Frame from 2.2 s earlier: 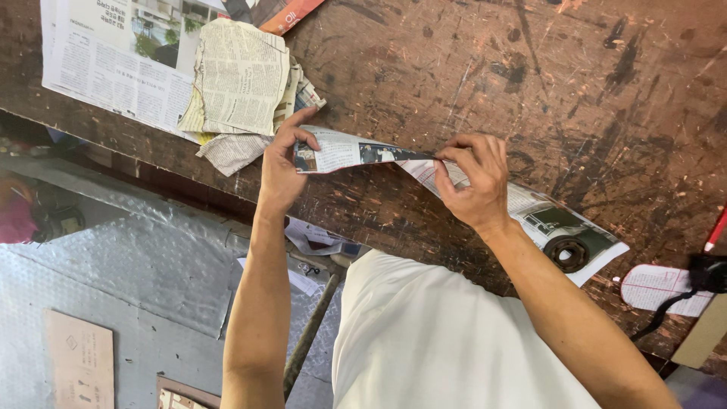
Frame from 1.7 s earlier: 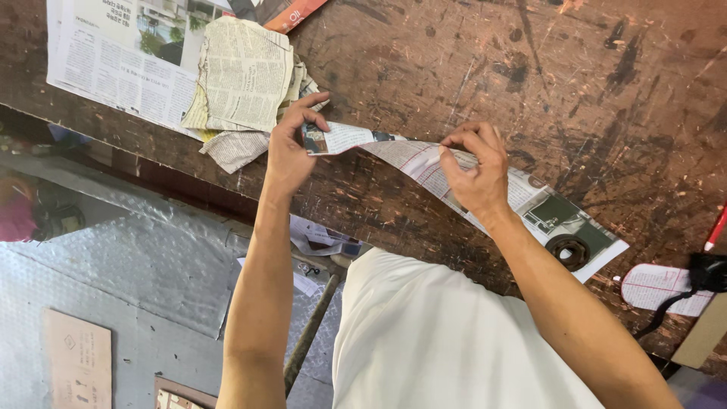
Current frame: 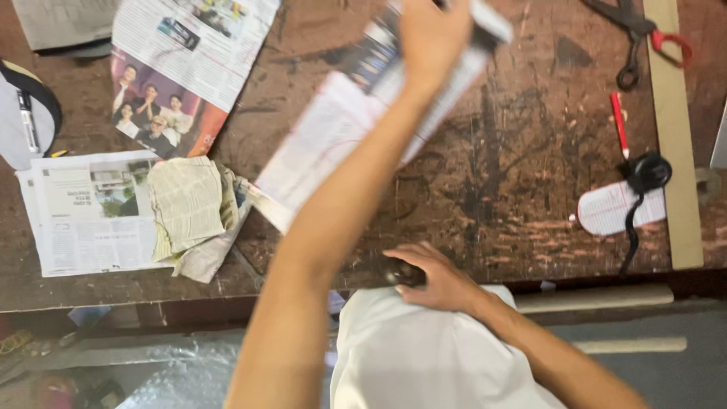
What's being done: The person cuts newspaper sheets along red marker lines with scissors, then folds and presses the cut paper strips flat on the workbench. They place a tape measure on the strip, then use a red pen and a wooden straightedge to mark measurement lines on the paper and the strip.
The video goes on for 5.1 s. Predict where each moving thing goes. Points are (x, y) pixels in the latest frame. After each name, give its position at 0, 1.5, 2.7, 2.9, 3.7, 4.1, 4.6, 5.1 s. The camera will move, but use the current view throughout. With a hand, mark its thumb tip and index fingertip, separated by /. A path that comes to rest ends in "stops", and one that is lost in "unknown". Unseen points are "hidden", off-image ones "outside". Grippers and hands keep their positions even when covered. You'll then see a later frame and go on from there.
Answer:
long newspaper strip with red lines: (363, 114) (436, 156) (425, 166) stops
round metal ball bearing: (403, 273) (418, 158) (316, 150) stops
black tape measure: (649, 173) (649, 173) (649, 173) (649, 173) (703, 155) (725, 145) outside outside
red pencil: (619, 123) (619, 123) (619, 123) (619, 123) (619, 123) (619, 123) (613, 110) (657, 196)
left hand: (478, 6)/outside (422, 197)/(421, 177) (467, 209)/(474, 177) (478, 210)/(484, 178) (560, 228)/(541, 185) (559, 229)/(539, 184) (562, 226)/(543, 189) (578, 236)/(559, 208)
right hand: (403, 292)/(389, 254) (419, 181)/(405, 136) (541, 244)/(559, 210) (601, 220)/(636, 187) (682, 169)/(713, 134) (698, 154)/(720, 127) (607, 119)/(616, 89) (645, 205)/(652, 192)

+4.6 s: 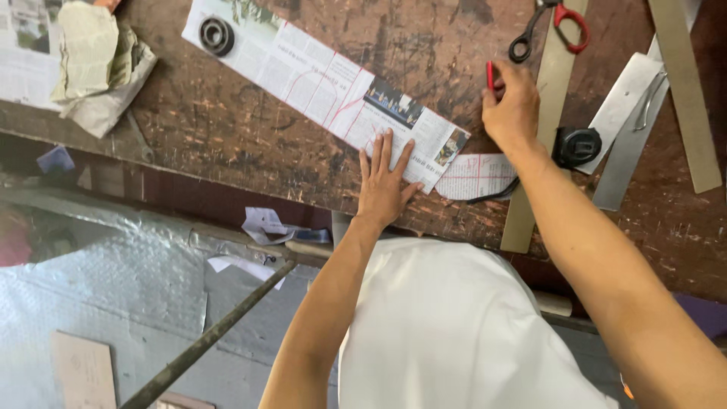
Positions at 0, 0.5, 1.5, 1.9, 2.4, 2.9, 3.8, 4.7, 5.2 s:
black tape measure: (578, 147) (578, 147) (634, 149) (641, 155) (641, 155) (641, 155) (641, 155) (641, 155) (647, 141)
red pencil: (491, 80) (510, 183) (579, 160) (618, 155) (551, 169) (525, 165) (676, 113) (667, 90) (668, 161)
oval newspaper cutout: (475, 177) (475, 177) (475, 177) (475, 177) (475, 177) (486, 182) (538, 118) stops
long wooden straightedge: (548, 119) (548, 119) (587, 101) (603, 117) (588, 105) stops
flat metal trowel with handle: (622, 108) (622, 108) (622, 108) (622, 108) (622, 108) (622, 108) (622, 108) (647, 89) (638, 102)
left hand: (421, 186)/(411, 143) (427, 198)/(416, 165) (421, 188)/(420, 170) (417, 195)/(417, 179) (411, 200)/(414, 183) (416, 205)/(413, 184) (415, 197)/(414, 173) (413, 200)/(413, 176) (413, 207)/(415, 183)
right hand: (481, 87)/(493, 55) (492, 186)/(505, 176) (567, 162)/(601, 134) (591, 162)/(612, 143) (535, 169)/(549, 151) (498, 184)/(525, 160) (661, 109)/(670, 106) (644, 95)/(666, 97) (625, 158)/(662, 145)

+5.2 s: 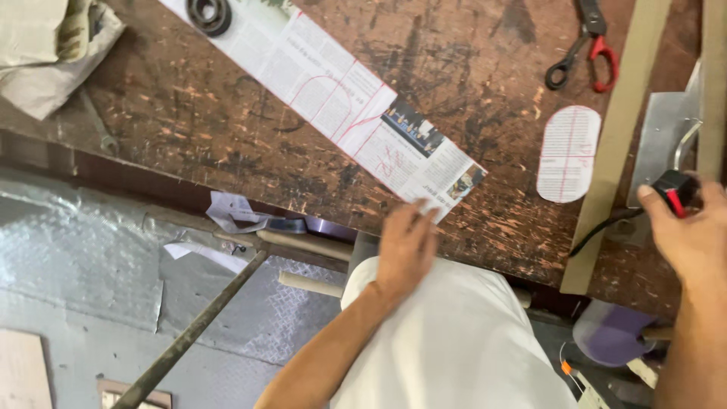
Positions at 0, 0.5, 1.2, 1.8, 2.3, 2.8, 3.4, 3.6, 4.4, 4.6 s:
black tape measure: (675, 191) (439, 276) hidden hidden hidden hidden hidden hidden hidden hidden
red pencil: (675, 202) (521, 226) (499, 165) (500, 165) (482, 162) (465, 159) stops
left hand: (437, 233)/(442, 210) (442, 247)/(445, 240) (449, 199)/(446, 158) (452, 203)/(448, 162) (452, 196)/(440, 160) (432, 218)/(398, 166) (444, 192)/(413, 167) (442, 217)/(416, 194) (431, 217)/(386, 174) (433, 224)/(382, 174)
right hand: (639, 197)/(672, 187) (502, 232)/(499, 212) (479, 179)/(498, 165) (484, 174)/(498, 163) (462, 181)/(441, 145) (463, 183)/(438, 136) stops

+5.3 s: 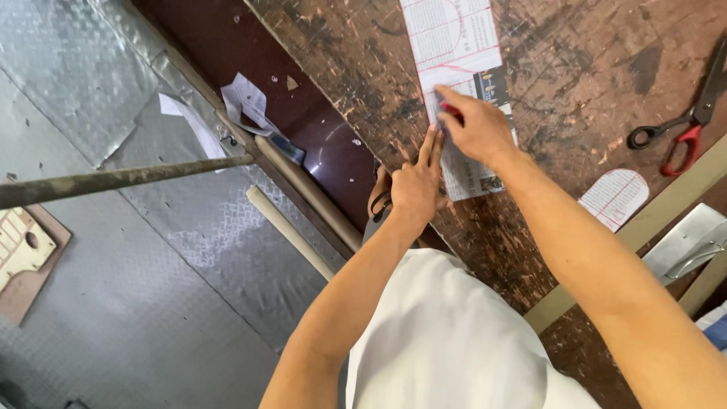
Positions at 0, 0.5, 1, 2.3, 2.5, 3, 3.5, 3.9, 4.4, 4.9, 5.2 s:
black tape measure: (383, 195) (383, 195) (423, 241) (404, 200) stops
red pencil: (451, 111) (512, 218) (442, 253) (531, 184) (534, 164) (521, 198) (518, 199) (550, 194) (533, 189) (539, 192) (524, 199)
left hand: (443, 209)/(435, 133) (455, 203)/(440, 141) (416, 222)/(419, 228) (425, 200)/(426, 195) (424, 200)/(424, 194) stops
right hand: (444, 117)/(441, 88) (492, 214)/(494, 204) (429, 255)/(431, 262) (533, 170)/(521, 149) (511, 182)/(511, 163) (502, 197)/(498, 180) (497, 200)/(494, 189) (527, 184)/(521, 190) (533, 189)/(522, 158) (508, 183)/(504, 188) (502, 194)/(499, 183)

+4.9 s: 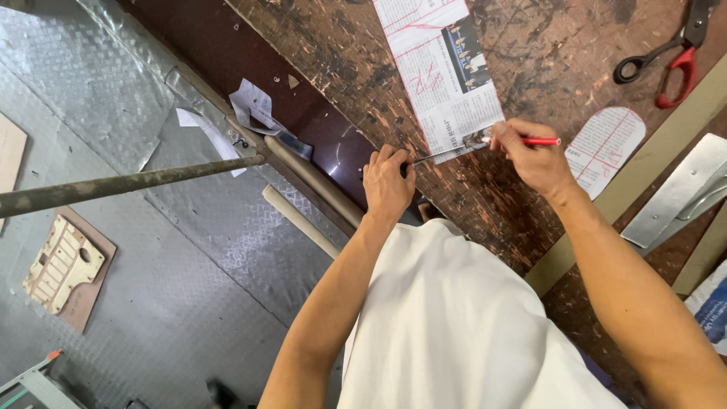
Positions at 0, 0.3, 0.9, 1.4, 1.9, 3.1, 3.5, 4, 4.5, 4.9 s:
black tape measure: (393, 170) (393, 169) (393, 170) (394, 169) (394, 170) (357, 93) stops
red pencil: (525, 141) (509, 149) (503, 148) (501, 145) (500, 144) (511, 138) (512, 138) (511, 123) (461, 64) (464, 64)
left hand: (409, 169)/(409, 165) (409, 169)/(408, 164) (409, 169)/(409, 165) (410, 168)/(410, 163) (410, 169)/(409, 163) (373, 91)/(370, 85) stops
right hand: (491, 135)/(489, 142) (485, 147)/(482, 137) (480, 154)/(478, 144) (479, 154)/(478, 146) (478, 154)/(477, 145) (488, 147)/(480, 138) (487, 147)/(481, 139) (483, 129)/(478, 121) (443, 68)/(439, 60) (443, 65)/(442, 60)

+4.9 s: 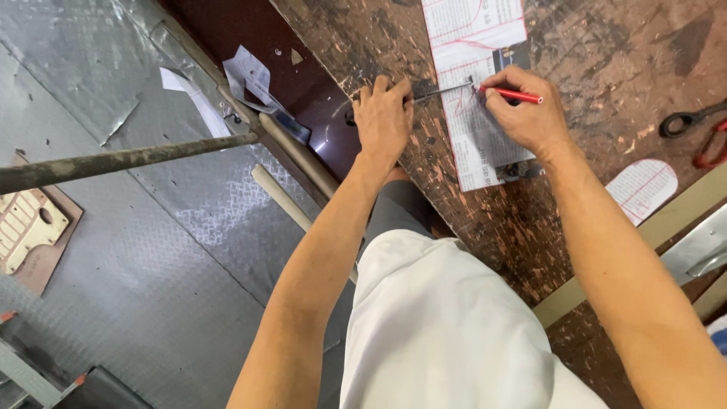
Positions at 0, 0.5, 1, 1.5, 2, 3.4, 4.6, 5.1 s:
black tape measure: (390, 107) (389, 105) (365, 90) (381, 79) (383, 93) stops
red pencil: (511, 94) (509, 93) (638, 221) (681, 304) outside (523, 217) (519, 228) (519, 229)
short wooden straightedge: (711, 298) (711, 298) (711, 298) (711, 298) outside (469, 140) (472, 133) (472, 134)
left hand: (407, 105)/(407, 97) (407, 103)/(405, 96) (384, 83)/(371, 75) (418, 77)/(406, 43) (472, 157)/(469, 106) (464, 186)/(460, 98) (476, 178)/(469, 95) (476, 179)/(468, 95)
right hand: (489, 93)/(487, 85) (486, 92)/(485, 85) (631, 191)/(628, 169) (644, 281)/(670, 284) (687, 272)/(720, 275) (491, 220)/(507, 195) (487, 229)/(499, 204) (487, 230)/(500, 206)

